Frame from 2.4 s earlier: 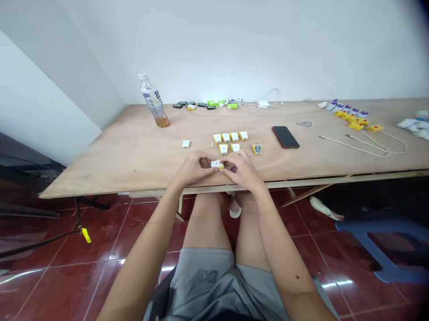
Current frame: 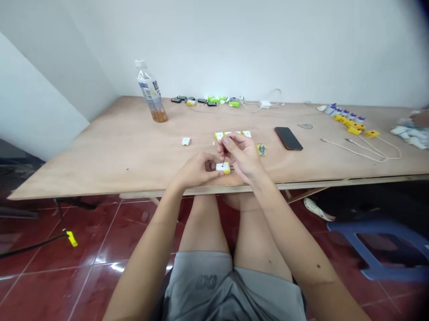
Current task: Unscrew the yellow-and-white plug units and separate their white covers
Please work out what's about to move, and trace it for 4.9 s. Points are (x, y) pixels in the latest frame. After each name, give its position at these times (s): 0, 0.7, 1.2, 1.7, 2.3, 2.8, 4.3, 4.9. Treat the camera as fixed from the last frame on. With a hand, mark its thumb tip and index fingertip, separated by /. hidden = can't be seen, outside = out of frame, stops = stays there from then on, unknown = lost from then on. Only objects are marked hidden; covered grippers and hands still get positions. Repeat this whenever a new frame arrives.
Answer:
yellow plug unit with white cover: (223, 168) (223, 171) (223, 172) (224, 173) (223, 175) (223, 175) (248, 155) (247, 147)
small purple-handled screwdriver: (225, 154) (226, 156) (226, 160) (228, 162) (231, 165) (228, 162) (260, 160) (269, 155)
left hand: (223, 173)/(220, 169) (224, 176)/(221, 170) (222, 176)/(213, 172) (222, 177)/(212, 175) (226, 180)/(215, 176) (222, 178)/(216, 176) (228, 181)/(217, 177) (227, 176)/(215, 178)
right hand: (226, 134)/(221, 142) (225, 141)/(220, 148) (227, 145)/(219, 153) (229, 148)/(222, 155) (240, 148)/(229, 161) (229, 138)/(217, 146) (251, 158)/(247, 158) (266, 153)/(258, 148)

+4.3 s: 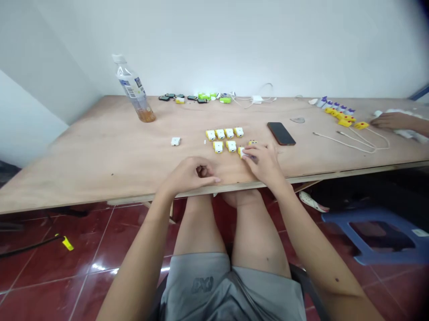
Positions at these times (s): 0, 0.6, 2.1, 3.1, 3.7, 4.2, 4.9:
small purple-handled screwdriver: (253, 158) (263, 152) (211, 141) (212, 142) (216, 135) stops
open yellow plug unit without cover: (253, 144) (254, 150) (215, 170) stops
tiny white plastic part: (205, 142) (205, 142) hidden hidden (201, 140) (203, 133) (201, 132)
left hand: (221, 181)/(209, 178) (220, 177)/(207, 179) (202, 145)/(202, 148) (200, 141)/(201, 144) (201, 142)/(202, 143) (202, 136)/(202, 136) (200, 135)/(201, 136)
right hand: (245, 156)/(241, 156) (260, 150)/(251, 146) (207, 145)/(203, 149) (207, 148)/(207, 148) (212, 140)/(208, 139) (212, 137)/(208, 135) (210, 138)/(205, 137)

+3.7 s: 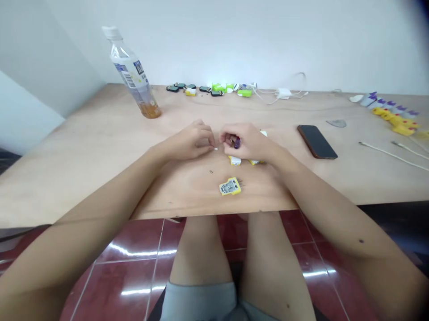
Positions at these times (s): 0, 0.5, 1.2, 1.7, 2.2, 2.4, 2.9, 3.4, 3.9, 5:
small purple-handled screwdriver: (235, 142) (237, 138) (236, 140) (236, 141) (239, 133) (240, 133) (238, 134) (238, 135) (237, 136) (241, 131)
tiny white plastic part: (216, 149) (220, 141) (217, 140) (217, 140) (217, 133) (218, 133) (219, 131) (218, 133) (217, 134) (220, 129)
left hand: (214, 148)/(216, 149) (216, 142)/(216, 141) (214, 140)/(214, 141) (215, 140)/(215, 142) (220, 135)/(213, 137) (219, 135)/(213, 137) (219, 138)/(215, 139) (219, 137)/(214, 140) (213, 140)/(211, 145) (220, 159)/(217, 153)
right hand: (228, 148)/(224, 147) (230, 143)/(224, 142) (226, 145)/(220, 144) (227, 143)/(220, 143) (226, 135)/(218, 127) (225, 135)/(217, 126) (224, 136)/(216, 131) (223, 135)/(217, 135) (223, 134)/(217, 136) (225, 126)/(221, 131)

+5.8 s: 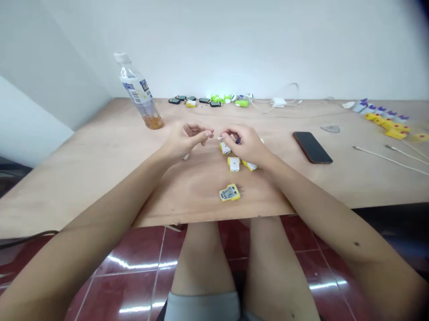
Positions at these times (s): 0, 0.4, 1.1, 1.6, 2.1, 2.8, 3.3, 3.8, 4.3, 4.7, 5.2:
left hand: (218, 133)/(214, 135) (223, 136)/(218, 140) (224, 143)/(220, 137) (223, 139)/(218, 137) (224, 139)/(217, 137) (225, 141)/(218, 139) (223, 138)/(219, 137) (214, 154)/(217, 159) (214, 147)/(217, 149) (218, 136)/(214, 135) (215, 139)/(214, 139)

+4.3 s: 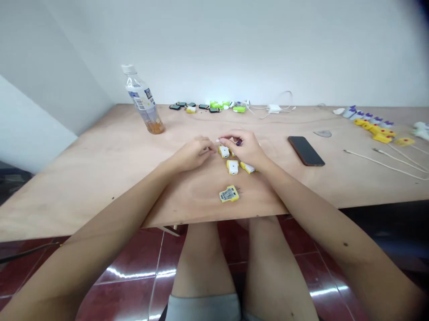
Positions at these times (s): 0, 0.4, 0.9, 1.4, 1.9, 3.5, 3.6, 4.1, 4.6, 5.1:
small purple-handled screwdriver: (239, 142) (238, 142) (237, 144) (236, 145) (236, 148) (266, 192) (267, 192) (269, 194) (252, 198) (253, 199)
tiny white plastic part: (217, 142) (217, 142) (215, 142) (215, 143) (216, 146) (245, 188) (245, 188) (245, 189) hidden hidden
left hand: (213, 151)/(217, 153) (217, 141)/(214, 140) (215, 144)/(214, 143) (214, 147)/(213, 146) (217, 147)/(209, 149) unknown
right hand: (220, 141)/(218, 140) (219, 141)/(216, 140) (218, 143)/(215, 141) (217, 144)/(214, 142) (219, 147)/(213, 145) (251, 189)/(248, 186) (251, 189)/(247, 186) (249, 190)/(247, 192) (234, 195)/(232, 197) (234, 195)/(232, 198)

